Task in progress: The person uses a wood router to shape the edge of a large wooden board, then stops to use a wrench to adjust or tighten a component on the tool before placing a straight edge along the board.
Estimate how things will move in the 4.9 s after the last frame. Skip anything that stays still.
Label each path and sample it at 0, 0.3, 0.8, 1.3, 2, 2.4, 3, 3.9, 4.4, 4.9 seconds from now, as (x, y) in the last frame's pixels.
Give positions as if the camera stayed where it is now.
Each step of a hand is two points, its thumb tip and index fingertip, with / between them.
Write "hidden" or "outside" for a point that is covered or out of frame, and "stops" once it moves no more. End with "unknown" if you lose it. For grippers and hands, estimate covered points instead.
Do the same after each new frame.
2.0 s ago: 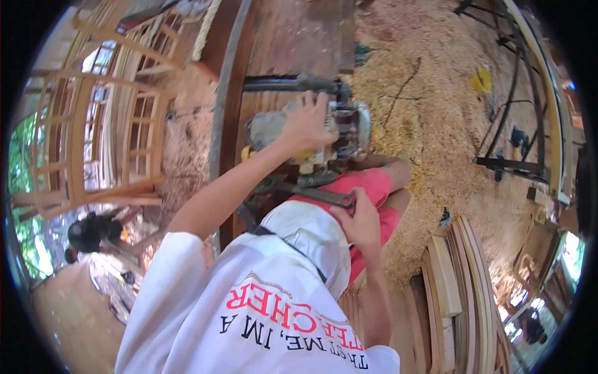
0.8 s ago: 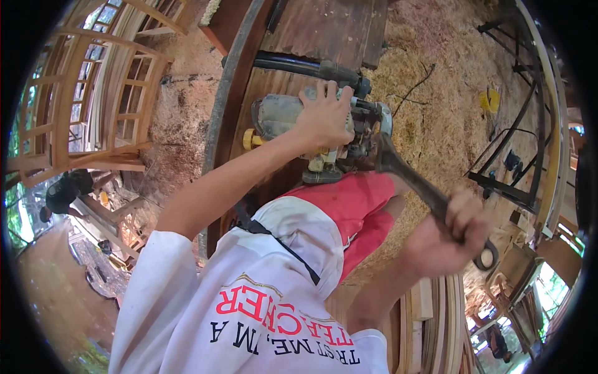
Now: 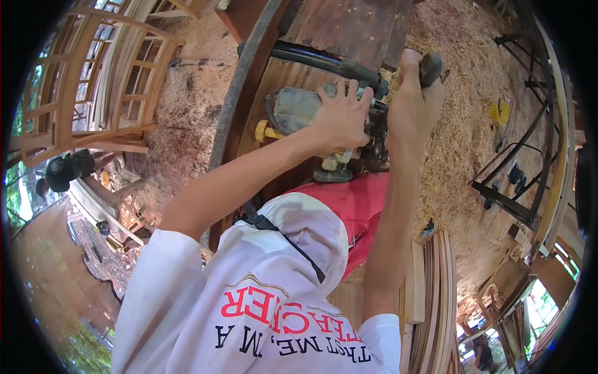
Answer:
dark adjustable wrench: (422, 79) (388, 173) (386, 159) (357, 181) (376, 175) (363, 187) (358, 187) (399, 201) (431, 153) (401, 115)
right hand: (409, 54)/(402, 74) (404, 192)/(392, 200) (398, 204)/(396, 208) (321, 233)/(327, 234) (350, 230)/(363, 236) (349, 229)/(355, 231) (342, 216)/(349, 215) (406, 233)/(415, 215) (452, 154)/(449, 157) (424, 98)/(431, 107)

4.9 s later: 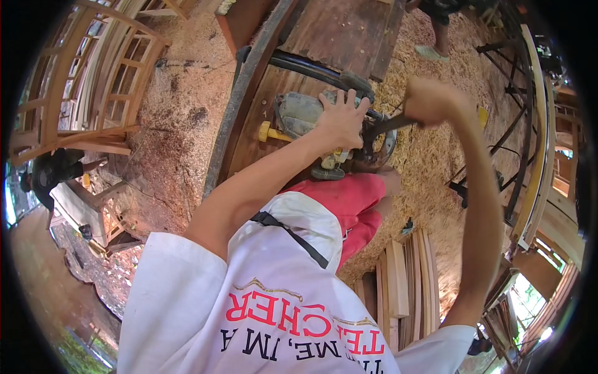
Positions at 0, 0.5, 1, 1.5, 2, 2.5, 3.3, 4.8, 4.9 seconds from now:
dark adjustable wrench: (392, 123) (386, 147) (374, 168) (364, 182) (343, 184) (350, 182) (358, 181) (386, 153) (386, 159)
right hand: (413, 109)/(419, 117) (406, 141)/(406, 140) (368, 196)/(362, 195) (339, 225)/(343, 224) (316, 234)/(319, 235) (328, 223)/(326, 221) (352, 213)/(358, 211) (398, 155)/(402, 165) (399, 160)/(398, 166)

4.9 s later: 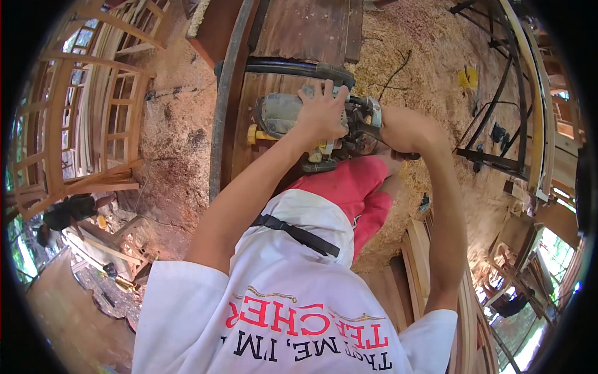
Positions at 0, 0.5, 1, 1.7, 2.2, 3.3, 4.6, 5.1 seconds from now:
dark adjustable wrench: (377, 134) (363, 157) (353, 164) (353, 197) (303, 183) (315, 179) stops
right hand: (387, 131)/(388, 137) (360, 179)/(368, 174) (352, 197)/(357, 190) (365, 244)/(369, 232) (322, 202)/(318, 195) (345, 117)/(348, 118) (341, 117)/(343, 119) (341, 118)/(343, 121)

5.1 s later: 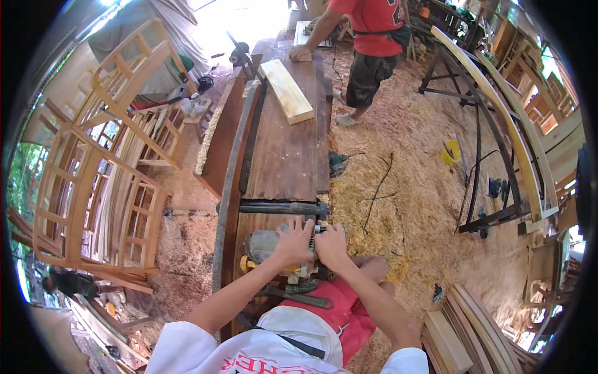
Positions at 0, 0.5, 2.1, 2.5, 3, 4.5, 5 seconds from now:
right hand: (319, 244)/(322, 246) (318, 242)/(321, 242) (309, 237)/(311, 240) (309, 238)/(311, 241) (310, 241)/(312, 241) (324, 241)/(328, 244) (316, 234)/(318, 233)

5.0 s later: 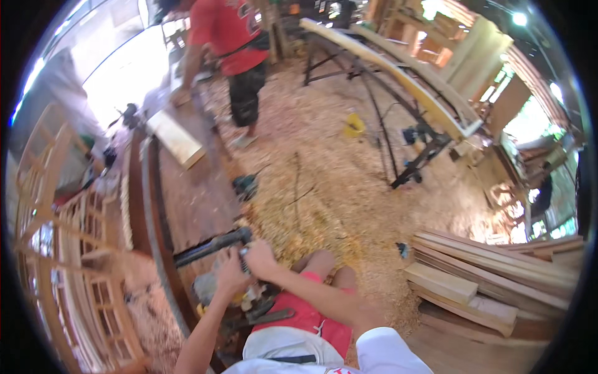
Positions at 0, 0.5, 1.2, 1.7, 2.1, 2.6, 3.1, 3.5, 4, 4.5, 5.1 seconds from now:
dark adjustable wrench: (262, 320) (262, 320) (262, 320) (262, 320) (262, 320) (241, 321) (249, 326) (270, 332) (280, 336) (285, 335) (285, 333)
small dark router bit: hidden hidden hidden (267, 271) (250, 292) (170, 295) hidden hidden hidden hidden hidden
left hand: (255, 276)/(236, 250) (255, 277)/(236, 254) (248, 271)/(229, 245) (257, 286)/(241, 263) (253, 303)/(250, 288) (175, 291)/(176, 291) (230, 338)/(221, 329) (222, 338)/(212, 323) (145, 197)/(134, 187) (168, 193)/(159, 181) (182, 208)/(164, 197)
right hand: (250, 257)/(252, 256) (248, 261)/(253, 260) (250, 261)/(251, 259) (264, 281)/(270, 272) (258, 297)/(258, 290) (259, 323)/(261, 317) (266, 330)/(272, 319) (293, 335)/(301, 326) (300, 342)/(306, 333) stops

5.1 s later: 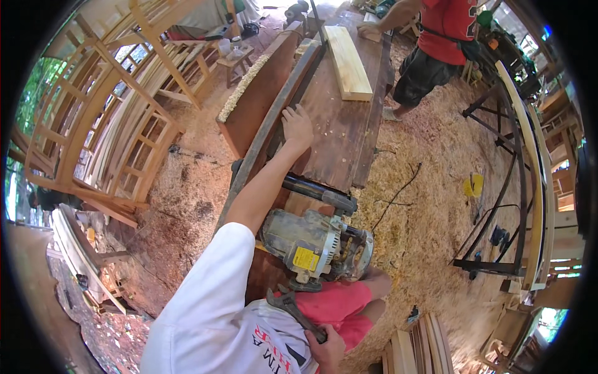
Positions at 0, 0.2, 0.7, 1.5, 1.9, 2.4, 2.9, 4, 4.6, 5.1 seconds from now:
left hand: (305, 128)/(295, 105) (301, 122)/(293, 102) (303, 98)/(297, 79) (292, 99)/(281, 89) (294, 115)/(284, 106) (289, 110)/(280, 104) (291, 117)/(285, 100) (288, 119)/(282, 101) (281, 118)/(273, 100) (290, 117)/(298, 92)
right hand: (306, 333)/(319, 330) (306, 333)/(320, 330) (307, 335)/(320, 331) (302, 261)/(303, 240) (287, 149)/(300, 130) (273, 153)/(289, 138) (308, 1)/outside outside outside outside

